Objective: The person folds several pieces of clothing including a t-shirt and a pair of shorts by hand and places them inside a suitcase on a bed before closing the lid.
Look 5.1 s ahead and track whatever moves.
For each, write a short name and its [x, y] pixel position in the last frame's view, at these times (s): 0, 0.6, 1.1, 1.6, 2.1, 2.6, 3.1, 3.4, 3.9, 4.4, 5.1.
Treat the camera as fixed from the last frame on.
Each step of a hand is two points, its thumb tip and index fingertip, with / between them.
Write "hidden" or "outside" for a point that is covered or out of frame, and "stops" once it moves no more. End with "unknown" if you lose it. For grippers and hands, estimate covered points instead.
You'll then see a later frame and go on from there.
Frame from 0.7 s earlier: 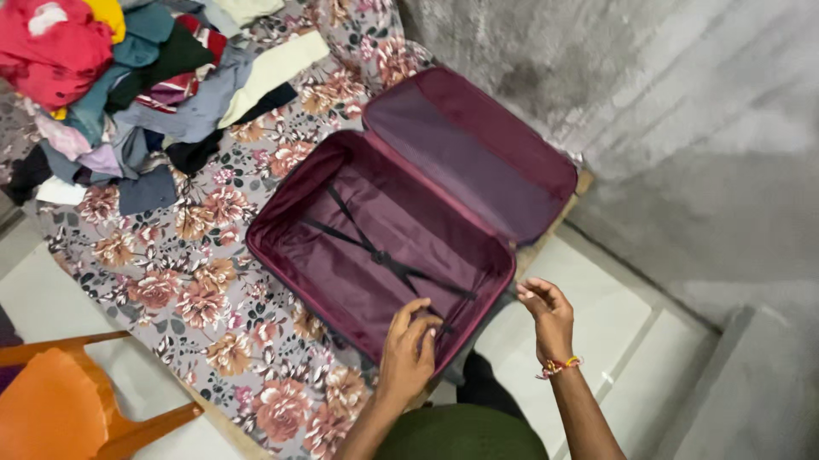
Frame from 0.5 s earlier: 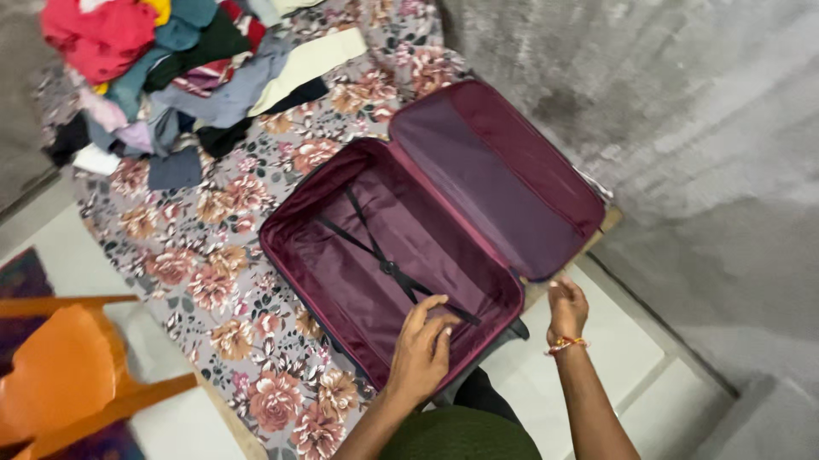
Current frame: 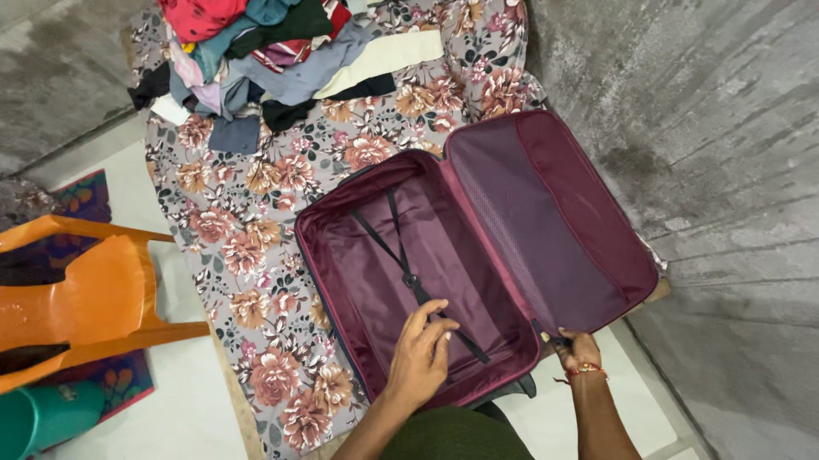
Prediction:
blue suitcase with maroon lining: [454, 262] [461, 264] [439, 270] [427, 270] [429, 272] [429, 252] [429, 252] [429, 252] [429, 252] [429, 252] [418, 280]
left hand: [444, 338]/[452, 327] [428, 340]/[435, 328] [397, 321]/[401, 305] [357, 340]/[358, 327] [353, 351]/[345, 327] outside/[315, 442] outside outside [35, 435]/[56, 427] [184, 312]/[194, 308] [357, 125]/[371, 125]
right hand: [560, 324]/[566, 315] [563, 329]/[587, 311] [559, 347]/[567, 338] [531, 367]/[521, 338] [482, 402]/[500, 361] outside outside outside [75, 455]/[94, 431] [276, 398]/[288, 386] [502, 369]/[508, 350]

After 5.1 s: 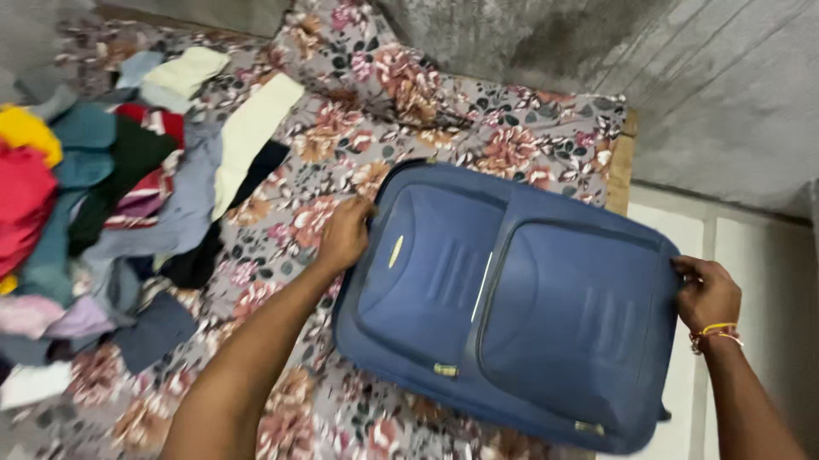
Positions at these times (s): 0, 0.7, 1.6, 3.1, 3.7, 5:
blue suitcase with maroon lining: [507, 304] [514, 309] [505, 318] [494, 322] [480, 327] [480, 327]
left hand: [361, 224]/[374, 211] [421, 166]/[430, 159] [365, 236]/[370, 227] [322, 390]/[320, 373] [360, 416]/[356, 409] outside
right hand: [696, 284]/[678, 267] [699, 255]/[667, 233] [683, 343]/[681, 330] outside outside outside

